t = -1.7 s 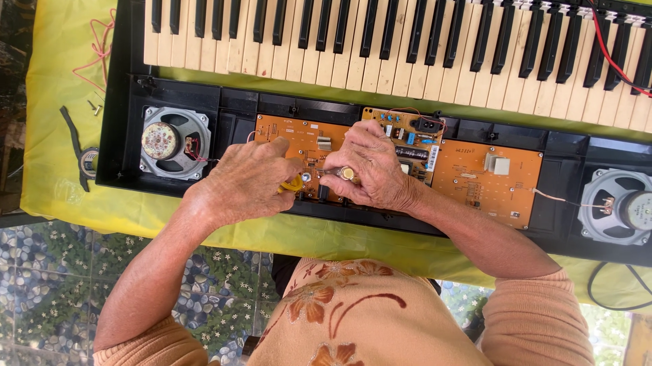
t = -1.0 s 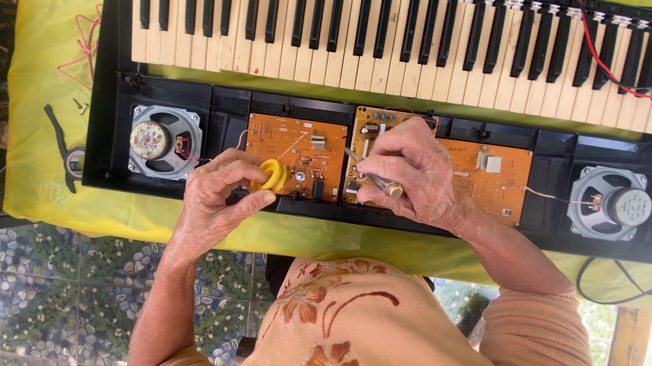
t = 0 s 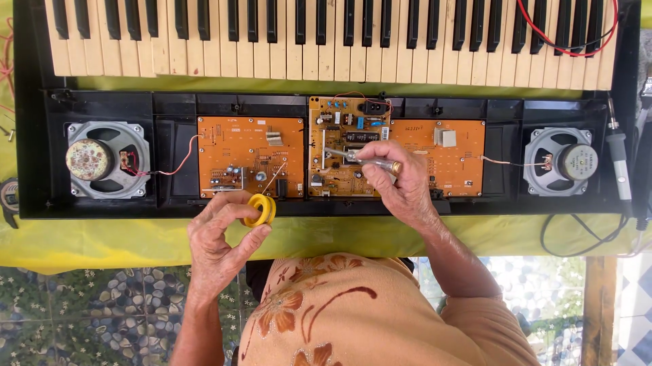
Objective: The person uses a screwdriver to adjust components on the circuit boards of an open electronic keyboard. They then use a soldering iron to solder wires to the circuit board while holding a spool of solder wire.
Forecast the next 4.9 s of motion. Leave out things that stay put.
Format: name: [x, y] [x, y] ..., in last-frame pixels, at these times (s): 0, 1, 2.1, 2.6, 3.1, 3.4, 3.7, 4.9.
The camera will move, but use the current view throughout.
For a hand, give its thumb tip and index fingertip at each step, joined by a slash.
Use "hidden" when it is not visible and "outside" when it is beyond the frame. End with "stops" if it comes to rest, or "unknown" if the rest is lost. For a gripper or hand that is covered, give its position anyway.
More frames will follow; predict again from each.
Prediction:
yellow solder wire spool: [260, 210] [265, 235] [273, 216] [296, 215] [318, 198] [318, 193] [323, 193] [326, 196]
clear-handled screwdriver with brass cap: [365, 161] [355, 186] [353, 180] [379, 175] [378, 176] [377, 181] stops
left hand: [269, 223]/[259, 219] [273, 247]/[266, 244] [281, 230]/[274, 225] [305, 230]/[297, 222] [330, 210]/[318, 202] [330, 206]/[317, 197] [333, 208]/[320, 197] [333, 209]/[323, 198]
right hand: [368, 167]/[362, 156] [351, 190]/[352, 180] [352, 184]/[353, 175] [382, 177]/[381, 170] [384, 179]/[376, 171] [382, 185]/[377, 176] stops

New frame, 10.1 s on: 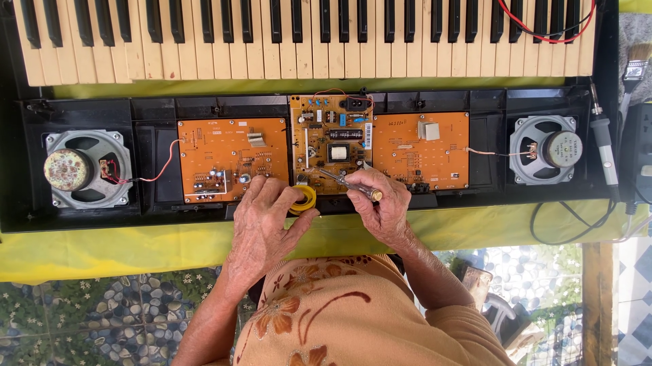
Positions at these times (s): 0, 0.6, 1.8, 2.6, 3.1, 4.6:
yellow solder wire spool: [302, 198] [294, 199] [245, 224] [236, 211] [231, 210] [190, 205]
clear-handled screwdriver with brass cap: [349, 184] [346, 182] [308, 193] [308, 139] [314, 112] [264, 169]
left hand: [313, 208]/[299, 199] [302, 210]/[291, 203] [251, 239]/[246, 230] [240, 227]/[234, 219] [237, 227]/[230, 222] [203, 213]/[193, 211]
right hand: [353, 187]/[351, 177] [347, 187]/[346, 177] [282, 189]/[275, 185] [274, 163]/[268, 163] [269, 158]/[266, 156] [267, 186]/[256, 171]

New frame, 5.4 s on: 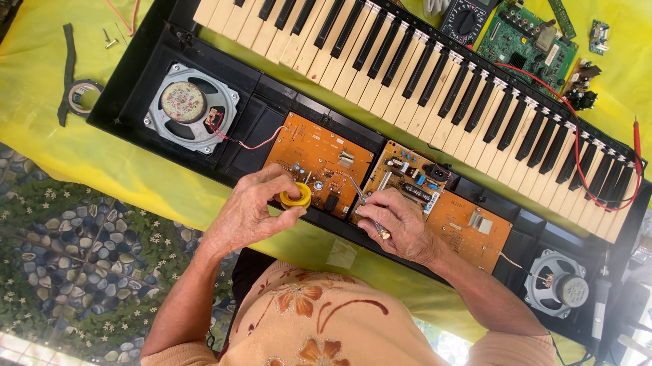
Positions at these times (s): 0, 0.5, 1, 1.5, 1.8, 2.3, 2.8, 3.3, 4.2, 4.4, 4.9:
yellow solder wire spool: [295, 195] [305, 201] [304, 203] [303, 201] [300, 201] [303, 207] [306, 209] [316, 206] stops
left hand: [301, 208]/[297, 200] [311, 215]/[309, 201] [312, 217]/[307, 203] [311, 216]/[304, 203] [311, 216]/[304, 203] [314, 220]/[307, 207] [319, 223]/[310, 211] [327, 218]/[318, 208] stops
right hand: [361, 222]/[358, 209] [358, 226]/[352, 214] [356, 226]/[349, 216] [356, 226]/[350, 218] [356, 226]/[351, 217] [349, 232]/[353, 220] [354, 229]/[356, 223] [355, 224]/[359, 222] [358, 223]/[362, 224] stops

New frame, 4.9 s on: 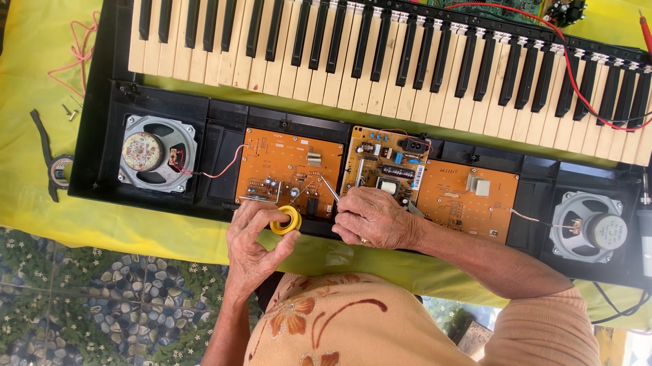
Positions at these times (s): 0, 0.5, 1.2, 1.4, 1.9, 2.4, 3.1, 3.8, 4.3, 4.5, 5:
yellow solder wire spool: [285, 221] [286, 220] [286, 219] [285, 220] [266, 234] [272, 237] [278, 237] [280, 240] [283, 234] [283, 233] [286, 224]
clear-handled screwdriver with brass cap: [339, 201] [341, 204] [344, 201] [345, 203] [342, 209] [330, 219] [330, 221] [331, 225] [331, 225] [331, 225] [343, 215]
left hand: [299, 228]/[286, 222] [298, 227]/[286, 221] [299, 227]/[287, 221] [298, 227]/[287, 221] [279, 244]/[269, 236] [285, 245]/[270, 237] [290, 248]/[275, 240] [294, 252]/[279, 244] [296, 248]/[281, 238] [295, 246]/[279, 239] [301, 237]/[285, 228]
right hand: [334, 226]/[346, 225] [336, 228]/[350, 228] [338, 223]/[348, 221] [339, 222]/[347, 221] [342, 239]/[348, 230] [332, 252]/[339, 239] [332, 255]/[339, 240] [333, 257]/[330, 245] [332, 258]/[332, 244] [333, 257]/[334, 246] [340, 241]/[340, 235]

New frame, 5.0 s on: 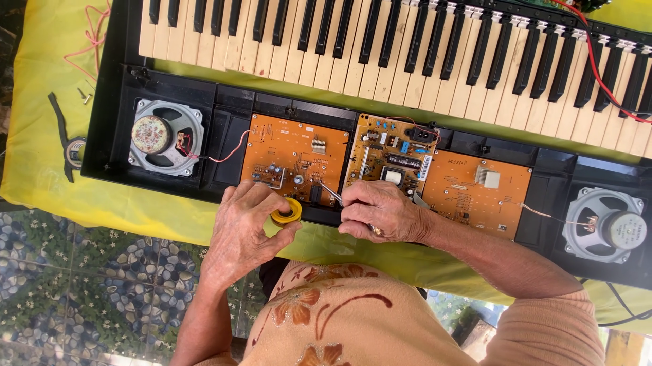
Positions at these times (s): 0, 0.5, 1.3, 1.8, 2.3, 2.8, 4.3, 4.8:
yellow solder wire spool: [286, 209] [289, 204] [286, 203] [285, 203] [282, 196] [287, 186] [281, 182] [280, 182]
clear-handled screwdriver with brass cap: [343, 202] [346, 198] [351, 193] [358, 179] [360, 177] [354, 178] [351, 185] [352, 183]
left hand: [300, 223]/[285, 213] [305, 215]/[288, 208] [298, 213]/[288, 206] [296, 211]/[287, 206] [293, 200]/[283, 191] [292, 189]/[285, 186] [284, 184]/[282, 181] [283, 183]/[280, 181]
right hand: [340, 228]/[340, 222] [341, 216]/[342, 213] [341, 199]/[346, 190] [350, 181]/[358, 173] [353, 179]/[362, 169] [350, 183]/[358, 172] [348, 188]/[352, 179] [347, 187]/[351, 179]

